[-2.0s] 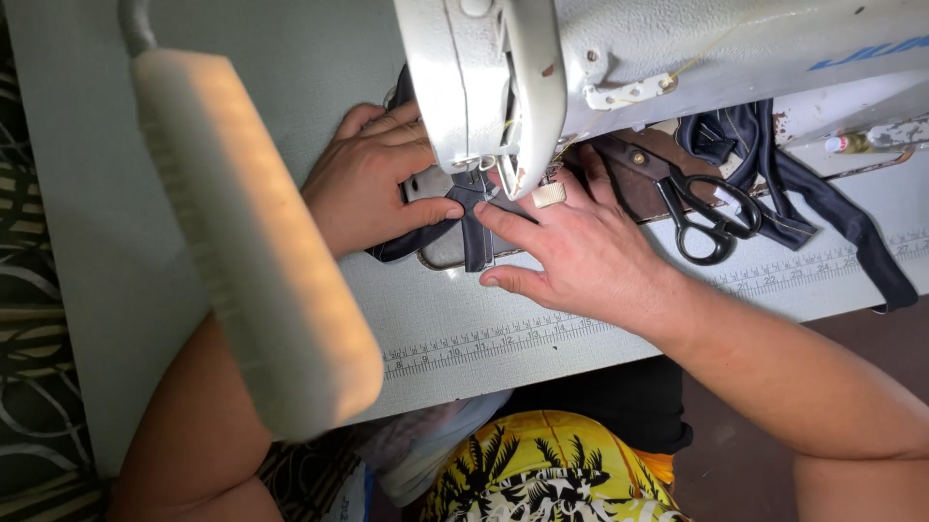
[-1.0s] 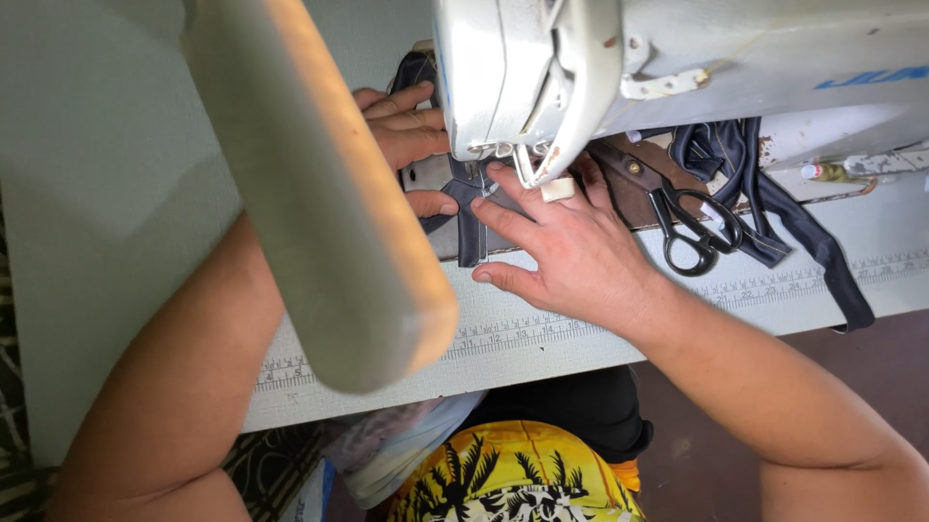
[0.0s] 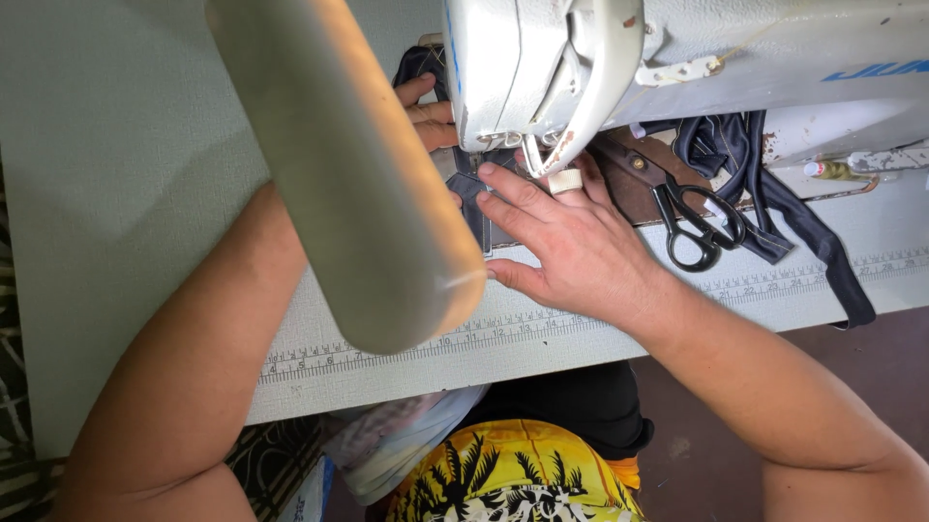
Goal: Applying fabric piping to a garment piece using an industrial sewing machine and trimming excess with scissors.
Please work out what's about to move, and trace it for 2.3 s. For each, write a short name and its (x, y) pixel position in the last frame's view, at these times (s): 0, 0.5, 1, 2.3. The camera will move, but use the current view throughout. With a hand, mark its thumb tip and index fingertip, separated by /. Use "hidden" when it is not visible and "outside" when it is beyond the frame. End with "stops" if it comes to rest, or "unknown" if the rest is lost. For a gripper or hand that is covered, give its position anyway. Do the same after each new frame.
dark fabric piping loop: (467, 188) (474, 167) (500, 157) (525, 159)
left hand: (392, 221)/(402, 188) (401, 232)/(410, 200) (406, 236)/(413, 209) (411, 244)/(416, 225)
right hand: (488, 272)/(483, 195) (489, 265)/(478, 190) (498, 254)/(476, 188) (512, 252)/(484, 181)

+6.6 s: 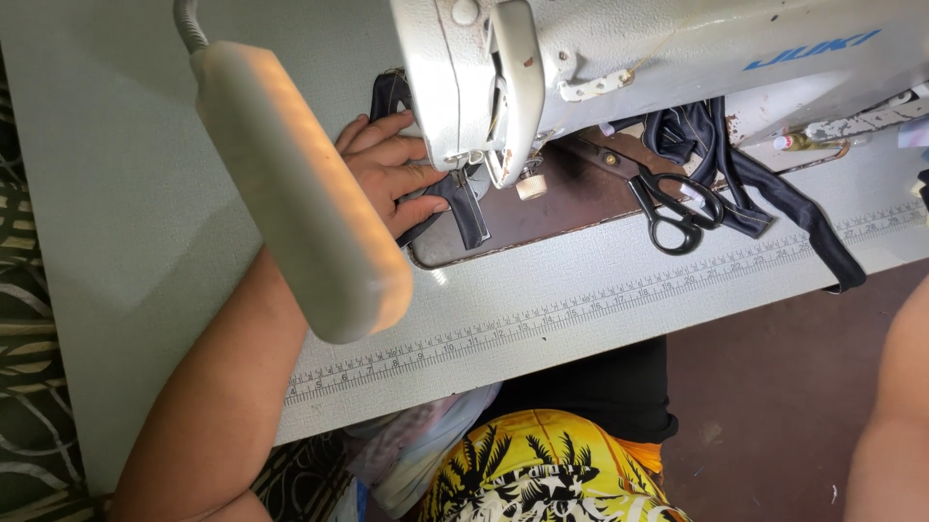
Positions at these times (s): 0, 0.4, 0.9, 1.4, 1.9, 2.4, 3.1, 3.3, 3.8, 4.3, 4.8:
dark fabric piping loop: (450, 191) (452, 188) (452, 188) (446, 225) (443, 218) (453, 234) (439, 290) (439, 288) (437, 290) (445, 296) (436, 299)
left hand: (443, 206)/(445, 172) (442, 205)/(444, 172) (435, 203)/(437, 172) (448, 217)/(442, 180) (459, 241)/(434, 184) (458, 238)/(447, 204) (452, 245)/(446, 208) (451, 248)/(447, 209) (449, 253)/(445, 202) (459, 255)/(445, 193) (449, 249)/(446, 189)

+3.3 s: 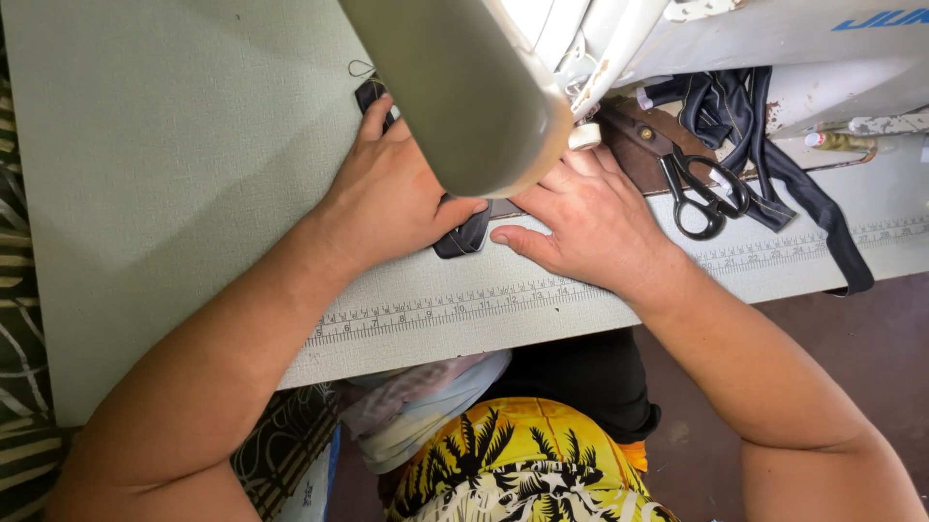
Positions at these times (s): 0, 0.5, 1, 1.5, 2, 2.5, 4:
dark fabric piping loop: (462, 235) (458, 235) (467, 241) (457, 242) (447, 244) (461, 222) (498, 164)
left hand: (479, 194)/(479, 152) (477, 198)/(478, 144) (487, 201)/(479, 135) (476, 195)/(479, 132) (461, 195)/(471, 132) (478, 213)/(464, 140) (465, 169)/(481, 146)
right hand: (498, 236)/(503, 185) (498, 232)/(509, 183) (493, 241)/(491, 195) (497, 237)/(502, 176) (490, 237)/(505, 173) (493, 240)/(507, 175) (750, 177)/(842, 122)

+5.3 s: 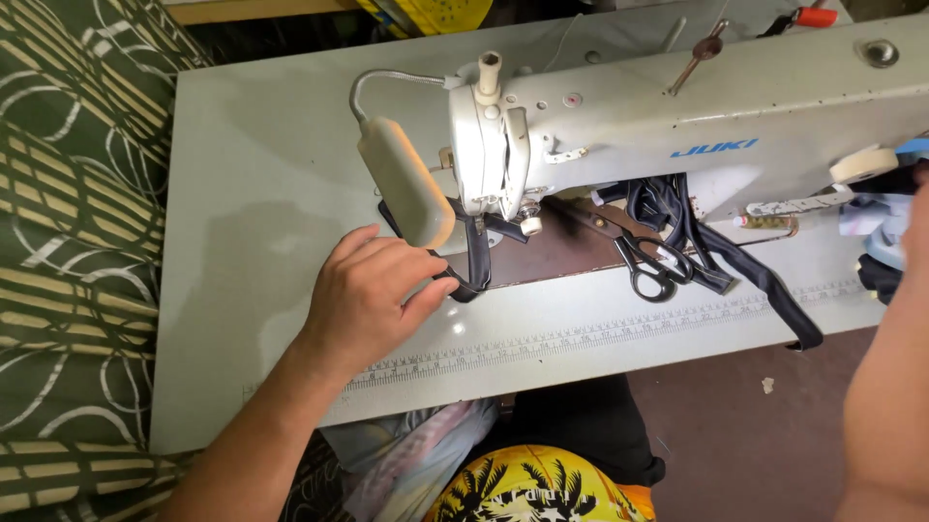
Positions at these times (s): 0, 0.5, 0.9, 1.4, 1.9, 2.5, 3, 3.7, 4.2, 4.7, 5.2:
dark fabric piping loop: (473, 249) (473, 249) (473, 249) (457, 250) (348, 202) (341, 244) (337, 265) (332, 266) (336, 266) (348, 290) (359, 289)
black-handled tailor's scissors: (626, 241) (626, 241) (626, 241) (618, 234) (624, 241) (488, 329) (438, 317) (434, 313) (436, 309) (526, 318) (483, 343)
left hand: (449, 282)/(445, 265) (477, 195)/(470, 181) (468, 194)/(478, 200) (406, 212)/(390, 222) (419, 233)/(369, 186) (392, 283)/(389, 271) (397, 298)/(393, 287) (397, 302)/(392, 293) (399, 304)/(394, 296) (390, 355)/(383, 336) (402, 336)/(385, 312)

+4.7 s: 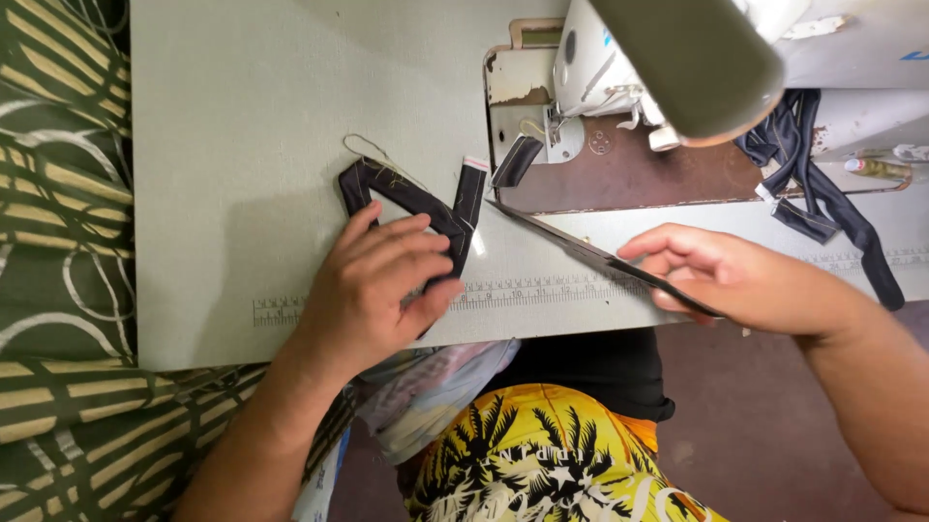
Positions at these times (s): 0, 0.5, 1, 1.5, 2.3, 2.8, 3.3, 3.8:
dark fabric piping loop: (414, 206) (418, 205) (415, 202) (417, 203) (408, 250) (424, 250) (450, 265) (452, 281)
black-handled tailor's scissors: (610, 261) (559, 271) (533, 264) (551, 272) (620, 283) (623, 285) (675, 288) (652, 276)
left hand: (462, 293)/(449, 269) (463, 269)/(445, 238) (464, 266)/(444, 240) (464, 269)/(446, 239) (386, 169)/(385, 160) (443, 139)/(431, 149) (489, 154)/(473, 166) (508, 154)/(497, 167)
right hand: (659, 278)/(618, 263) (604, 322)/(565, 290) (579, 319)/(546, 292) (586, 322)/(545, 289) (610, 331)/(588, 293) (606, 335)/(583, 291) (622, 342)/(602, 294) (602, 325)/(587, 275)

